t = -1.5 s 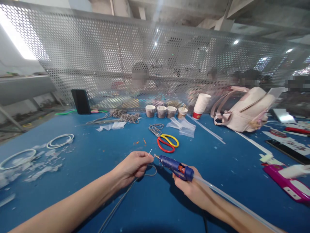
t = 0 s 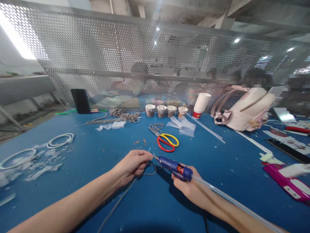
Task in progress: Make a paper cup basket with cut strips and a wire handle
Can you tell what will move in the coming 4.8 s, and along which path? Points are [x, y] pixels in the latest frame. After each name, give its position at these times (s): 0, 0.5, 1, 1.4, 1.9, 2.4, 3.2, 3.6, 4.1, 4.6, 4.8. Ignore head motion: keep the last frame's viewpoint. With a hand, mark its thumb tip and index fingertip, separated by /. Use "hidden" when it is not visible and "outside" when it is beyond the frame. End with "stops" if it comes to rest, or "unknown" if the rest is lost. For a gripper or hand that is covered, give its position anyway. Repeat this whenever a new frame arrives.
blue hot glue gun: [175, 168] [181, 162] [175, 168] [174, 168] [174, 161] [195, 141] [196, 147] stops
grey cord with thin metal wire: [135, 179] [135, 179] [135, 179] [134, 180] [137, 177] [138, 177] [141, 187] [152, 172] [154, 171] stops
left hand: [157, 156]/[149, 159] [155, 158]/[150, 159] [155, 156]/[151, 158] [156, 157]/[152, 159] [154, 153]/[148, 155] [155, 154]/[150, 155] [161, 160]/[157, 162] [158, 158]/[153, 160] [160, 159]/[152, 159] [163, 163]/[154, 162] [158, 158]/[156, 156]
right hand: [176, 180]/[175, 180] [178, 173]/[177, 173] [176, 180]/[175, 180] [175, 179]/[174, 179] [174, 167]/[176, 172] [190, 144]/[189, 146] [172, 175]/[171, 175] [155, 161]/[155, 159] [156, 160]/[154, 161] [158, 163]/[160, 164] [163, 156]/[164, 157]

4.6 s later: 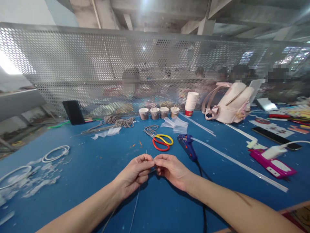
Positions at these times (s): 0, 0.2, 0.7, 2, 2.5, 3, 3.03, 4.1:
left hand: [157, 161]/[150, 162] [153, 158]/[151, 156] [156, 162]/[151, 163] [154, 164]/[153, 162] [155, 156]/[149, 167] [153, 156]/[148, 166] [153, 156]/[148, 166] [154, 161]/[152, 165]
right hand: [153, 162]/[155, 163] [157, 155]/[159, 156] [163, 155]/[160, 158] [160, 158]/[156, 163] [159, 159]/[155, 164] [158, 158]/[154, 161] [158, 158]/[154, 161] [156, 160]/[151, 159]

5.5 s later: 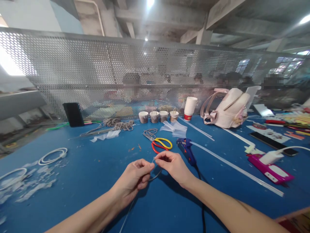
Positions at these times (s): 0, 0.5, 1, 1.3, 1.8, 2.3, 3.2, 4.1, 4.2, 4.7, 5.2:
blue hot glue gun: [186, 148] [186, 148] [186, 148] [186, 148] [186, 148] [186, 148] [186, 148] [186, 144] [187, 143] [170, 148] [171, 151]
grey cord with thin metal wire: [153, 178] [153, 178] [153, 178] [153, 178] [152, 178] [152, 179] [144, 186] [144, 182] [144, 183] [128, 177] [115, 172]
left hand: [157, 163]/[147, 169] [156, 162]/[147, 170] [156, 161]/[148, 169] [156, 161]/[148, 170] [155, 159]/[148, 169] [154, 158]/[151, 167] [150, 157]/[146, 162] [149, 157]/[143, 161] [148, 158]/[143, 161] [123, 139]/[120, 140] [106, 131]/[110, 131]
right hand: [155, 161]/[154, 161] [155, 161]/[154, 161] [155, 161]/[155, 162] [155, 161]/[154, 162] [155, 161]/[155, 163] [154, 162]/[155, 164] [153, 181]/[153, 185] [183, 148]/[181, 149] [181, 148]/[178, 153] [166, 153]/[164, 158] [166, 156]/[165, 161]

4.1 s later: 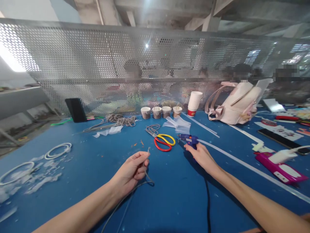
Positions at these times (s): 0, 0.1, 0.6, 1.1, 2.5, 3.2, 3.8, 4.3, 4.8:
blue hot glue gun: [189, 140] [191, 140] [173, 145] [174, 148] [176, 154] stops
grey cord with thin metal wire: [147, 179] [146, 179] [130, 172] [118, 167] [139, 164] stops
left hand: [151, 154]/[146, 157] [151, 155]/[146, 158] [125, 135]/[122, 136] [108, 127]/[112, 127] [149, 150]/[142, 155] stops
right hand: [186, 145]/[184, 146] [185, 145]/[181, 150] [169, 150]/[167, 155] [169, 153]/[167, 158] [168, 161]/[172, 173] [168, 162]/[177, 175] stops

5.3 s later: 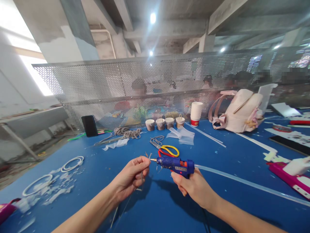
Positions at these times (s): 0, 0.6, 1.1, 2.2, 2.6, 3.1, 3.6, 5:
blue hot glue gun: [177, 165] [177, 165] [177, 165] [190, 161] [193, 152] [194, 158] stops
grey cord with thin metal wire: [142, 176] [141, 185] [142, 185] [128, 188] [128, 189] [128, 189] [141, 191] [145, 186]
left hand: [152, 162]/[146, 166] [152, 163]/[144, 169] [153, 164]/[145, 169] [143, 153]/[136, 159] [145, 155]/[138, 161] [147, 157]/[140, 163] [152, 161]/[146, 167] [151, 161]/[148, 163]
right hand: [170, 173]/[180, 186] [170, 173]/[180, 187] [169, 174]/[180, 187] [186, 164]/[187, 174] [191, 154]/[194, 158] [194, 181]/[199, 186] [146, 163]/[147, 163] [151, 166]/[154, 165]

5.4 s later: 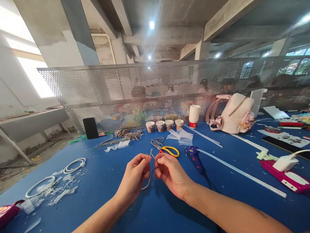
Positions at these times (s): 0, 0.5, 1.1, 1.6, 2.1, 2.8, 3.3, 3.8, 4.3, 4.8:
right hand: [156, 161]/[157, 159] [154, 160]/[157, 163] [154, 158]/[156, 167] [154, 158]/[156, 167] [154, 158]/[155, 167] [154, 159]/[155, 169] [149, 168]/[150, 172] [151, 167]/[149, 174] [151, 165]/[150, 173] [152, 164]/[151, 173]

